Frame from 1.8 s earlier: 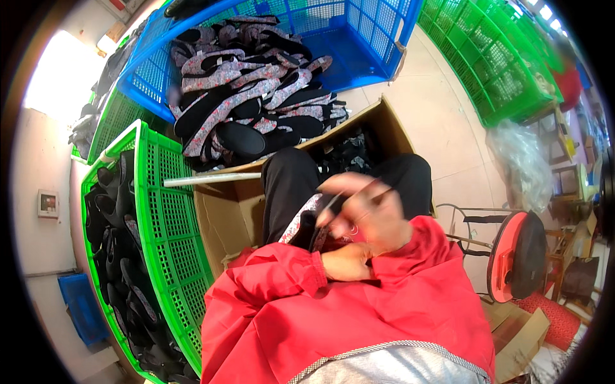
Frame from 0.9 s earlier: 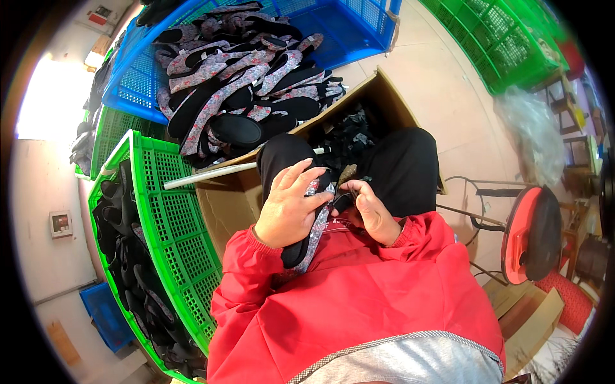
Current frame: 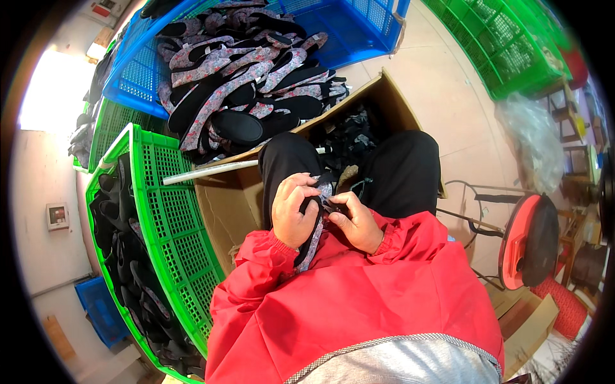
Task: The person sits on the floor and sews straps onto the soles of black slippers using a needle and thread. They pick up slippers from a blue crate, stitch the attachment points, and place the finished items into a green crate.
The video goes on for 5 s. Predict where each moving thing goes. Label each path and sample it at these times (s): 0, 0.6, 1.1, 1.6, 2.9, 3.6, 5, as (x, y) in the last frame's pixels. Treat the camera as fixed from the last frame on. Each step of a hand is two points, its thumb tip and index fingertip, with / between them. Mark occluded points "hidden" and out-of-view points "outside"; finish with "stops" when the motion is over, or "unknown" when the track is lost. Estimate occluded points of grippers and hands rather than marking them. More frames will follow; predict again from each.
floral fabric slipper with black sole: (312, 223) (314, 222) (315, 222) (311, 222) (300, 230) stops
small black thread snips: (335, 207) (334, 206) (335, 205) (343, 190) (349, 172) (342, 191) (331, 182)
left hand: (311, 201)/(315, 194) (313, 200)/(316, 194) (314, 200)/(317, 193) (308, 199)/(305, 186) (323, 190)/(321, 188) (326, 171)/(321, 177) (333, 170)/(330, 173)
right hand: (330, 215)/(332, 201) (329, 214)/(332, 201) (331, 211)/(331, 202) (352, 189)/(346, 185) (331, 177)/(331, 177) (343, 193)/(341, 193) (336, 182)/(337, 187)

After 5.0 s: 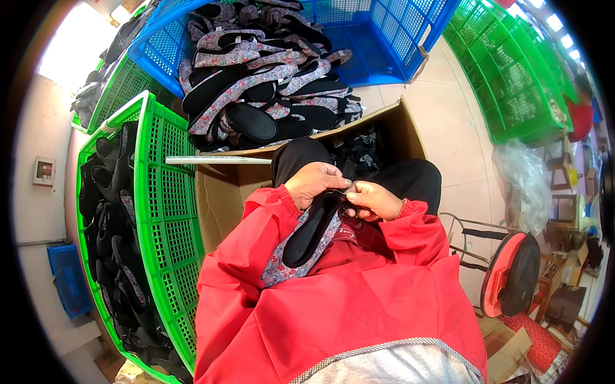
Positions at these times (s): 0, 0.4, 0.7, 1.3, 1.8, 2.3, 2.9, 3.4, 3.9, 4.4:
floral fabric slipper with black sole: (307, 235) (306, 235) (308, 235) (307, 235) (307, 235) (307, 235) (314, 230) (323, 225) (336, 188) (343, 191)
small black thread snips: (343, 193) (343, 193) (344, 194) (344, 193) (344, 193) (364, 192) (355, 185) (354, 189) (360, 179) hidden
left hand: (347, 182)/(343, 184) (348, 181)/(343, 184) (348, 182)/(345, 185) (348, 182)/(344, 185) (348, 181)/(343, 184) (336, 165)/(334, 161) (314, 206)/(314, 189) (316, 215)/(317, 212) (332, 180)/(330, 175) (339, 182)/(344, 161)
right hand: (348, 194)/(347, 198) (349, 193)/(348, 199) (349, 193)/(349, 199) (349, 194)/(347, 198) (348, 194)/(345, 198) (370, 193)/(364, 195) (346, 192)/(351, 183) (355, 180)/(355, 175) (345, 192)/(356, 150) (353, 172)/(354, 146)

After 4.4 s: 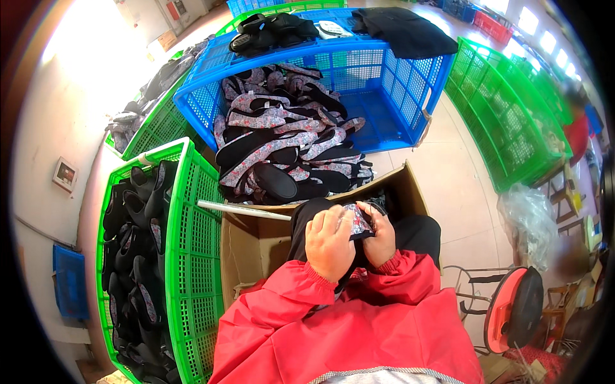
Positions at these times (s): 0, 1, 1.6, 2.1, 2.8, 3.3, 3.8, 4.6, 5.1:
floral fabric slipper with black sole: (350, 240) (329, 275) (336, 279) (325, 274) (331, 274) (325, 271) (330, 271) (325, 257) (325, 258)
small black thread snips: hidden hidden (351, 242) (357, 245) (353, 251) (347, 254) (345, 254) (346, 227) (334, 223)
left hand: (346, 232)/(350, 215) (329, 265)/(328, 266) (326, 266)/(347, 259) (313, 240)/(308, 238) (327, 237)/(321, 237) (316, 237)/(310, 226) (324, 228)/(319, 224) (322, 211)/(321, 208) (326, 210)/(324, 208)
right hand: (359, 226)/(360, 204) (356, 265)/(340, 260) (339, 256)/(334, 250) (347, 250)/(344, 247) (344, 256)/(353, 257) (339, 259)/(342, 257) (340, 258)/(345, 258) (346, 232)/(350, 222) (337, 229)/(338, 226)

